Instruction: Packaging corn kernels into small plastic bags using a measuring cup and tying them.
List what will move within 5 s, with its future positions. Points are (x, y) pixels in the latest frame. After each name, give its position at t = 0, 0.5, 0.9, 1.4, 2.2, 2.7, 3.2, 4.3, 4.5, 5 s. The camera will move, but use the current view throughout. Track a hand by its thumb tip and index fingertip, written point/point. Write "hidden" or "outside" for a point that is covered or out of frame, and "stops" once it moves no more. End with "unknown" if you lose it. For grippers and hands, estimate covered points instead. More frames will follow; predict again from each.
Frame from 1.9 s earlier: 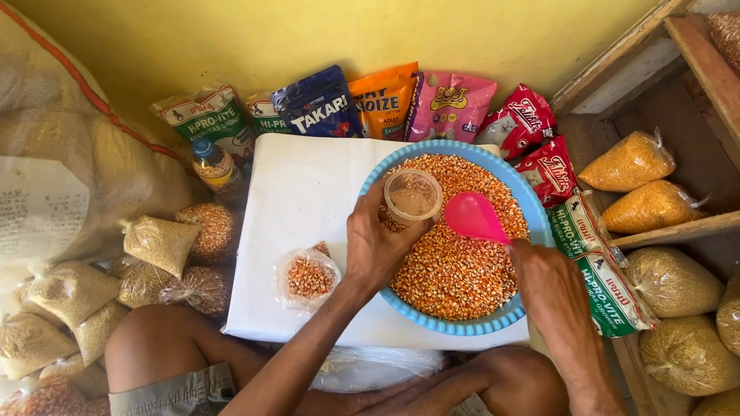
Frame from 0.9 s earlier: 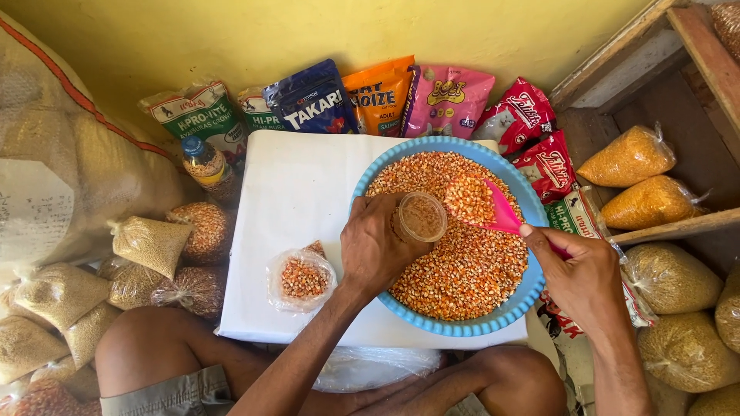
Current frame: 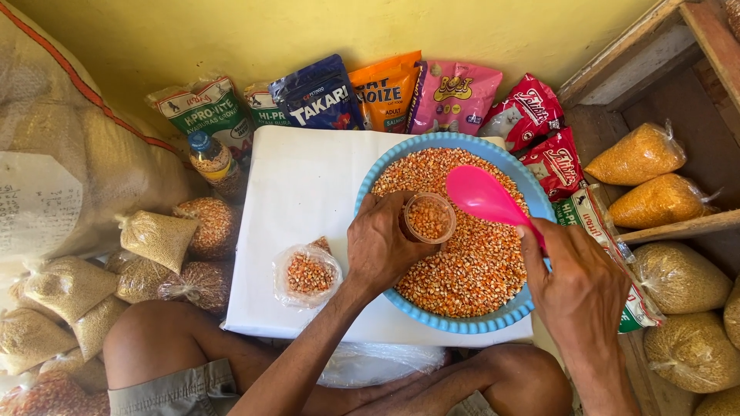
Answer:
pink plastic scoop: (490, 201) (472, 223) (500, 209) (475, 218) (492, 214) (474, 219) (473, 228) (462, 209) (463, 206) (494, 218)
right hand: (524, 233)/(533, 224) (499, 245)/(494, 259) (528, 238)/(528, 232) (505, 253)/(509, 245) (517, 245)/(517, 241) (499, 257)/(504, 246) (499, 273)/(510, 251) (486, 252)/(494, 240) (486, 240)/(494, 231) (513, 257)/(523, 246)

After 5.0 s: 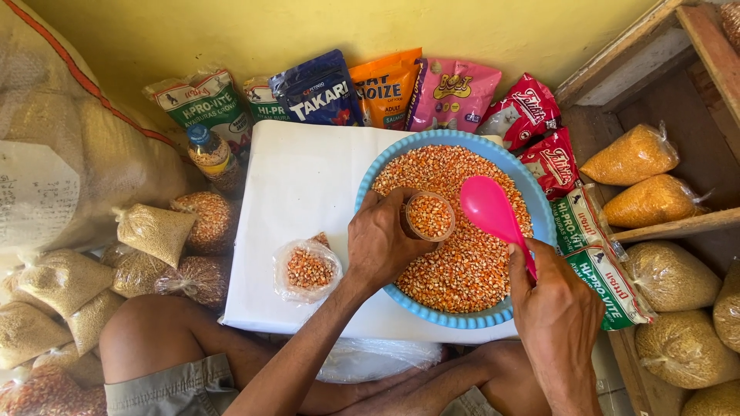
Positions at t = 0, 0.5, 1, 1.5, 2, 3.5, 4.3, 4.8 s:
pink plastic scoop: (495, 215) (469, 215) (448, 223) (480, 233) (465, 236) stops
clear measuring cup: (428, 216) (423, 217) (409, 219) (428, 217) (387, 295) (310, 281) stops
left hand: (441, 242)/(415, 195) (444, 245)/(415, 193) (441, 247)/(413, 190) (442, 246)/(413, 192) (396, 339)/(386, 268) (291, 263)/(296, 253) stops
right hand: (514, 253)/(524, 243) (496, 254)/(500, 246) (475, 260)/(479, 257) (498, 265)/(510, 256) (388, 344)/(427, 258) (301, 312)/(322, 257) (297, 310)/(321, 251) (302, 306)/(319, 248)

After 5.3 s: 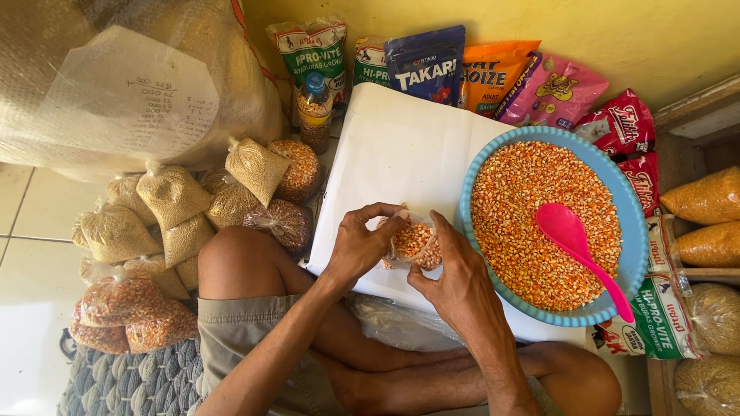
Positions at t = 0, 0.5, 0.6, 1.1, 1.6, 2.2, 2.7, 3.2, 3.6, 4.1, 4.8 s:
clear measuring cup: (419, 242) (415, 240) (415, 240) (415, 236) (414, 236) (411, 236) (421, 231) (537, 233) (546, 232) stops
right hand: (415, 268)/(433, 213) (418, 266)/(420, 207) (420, 266)/(418, 207) (427, 261)/(417, 204) (435, 258)/(413, 210) (434, 252)/(400, 213) (432, 252)/(429, 206) (516, 253)/(564, 224) (443, 283)/(450, 265) (434, 244)/(443, 247) (441, 227)/(456, 216)

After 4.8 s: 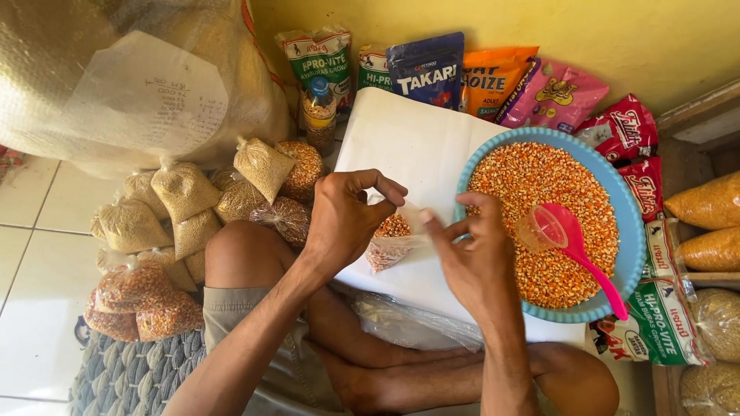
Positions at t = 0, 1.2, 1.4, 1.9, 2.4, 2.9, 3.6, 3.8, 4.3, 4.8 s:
small plastic bag of corn kernels: (392, 236) (391, 233) (393, 264) (406, 298) (398, 281) (407, 291) (404, 284) (403, 281) (388, 271) (370, 279)
left hand: (391, 205)/(402, 203) (395, 267)/(398, 191) (419, 272)/(434, 253) (425, 266)/(413, 290) (389, 224)/(419, 246) (413, 229)/(443, 252) (413, 234)/(439, 245) (398, 227)/(428, 241) (401, 226)/(406, 262) (391, 265)/(382, 278)
right hand: (433, 218)/(448, 209) (397, 226)/(392, 228) (409, 230)/(401, 236) (450, 209)/(444, 222) (357, 338)/(427, 265) (441, 271)/(393, 253) (431, 272)/(377, 275) (440, 282)/(401, 266) (423, 298)/(430, 277) (417, 270)/(419, 263)

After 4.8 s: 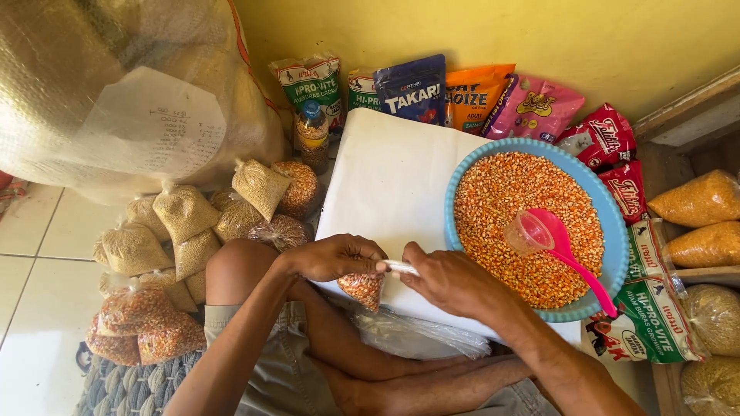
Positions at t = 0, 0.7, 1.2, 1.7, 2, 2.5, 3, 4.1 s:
small plastic bag of corn kernels: (363, 285) (378, 258) (390, 258) (377, 266) (377, 259) stops
left hand: (382, 271)/(375, 283) (387, 243)/(384, 261) (391, 244)/(388, 255) (388, 239)/(383, 249) (381, 238)/(384, 247) (377, 240)/(379, 242) (377, 238)/(383, 245) (388, 249)/(385, 243)
right hand: (408, 275)/(411, 269) (403, 257)/(388, 230) (415, 254)/(401, 244) (401, 251)/(391, 246) (394, 245)/(389, 243) (376, 242)/(380, 233) (381, 244)/(384, 238) (386, 239)/(386, 238)

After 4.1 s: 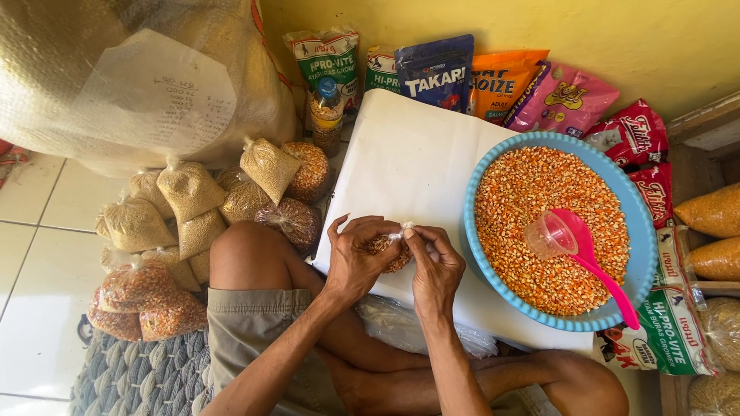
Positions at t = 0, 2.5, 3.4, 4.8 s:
small plastic bag of corn kernels: (391, 251) (155, 237) stops
left hand: (405, 241)/(402, 235) (400, 358)/(404, 337) (427, 360)/(430, 353) (433, 381)/(430, 378)
right hand: (404, 232)/(403, 230) outside/(336, 413) (442, 395)/(474, 335) (470, 372)/(476, 383)

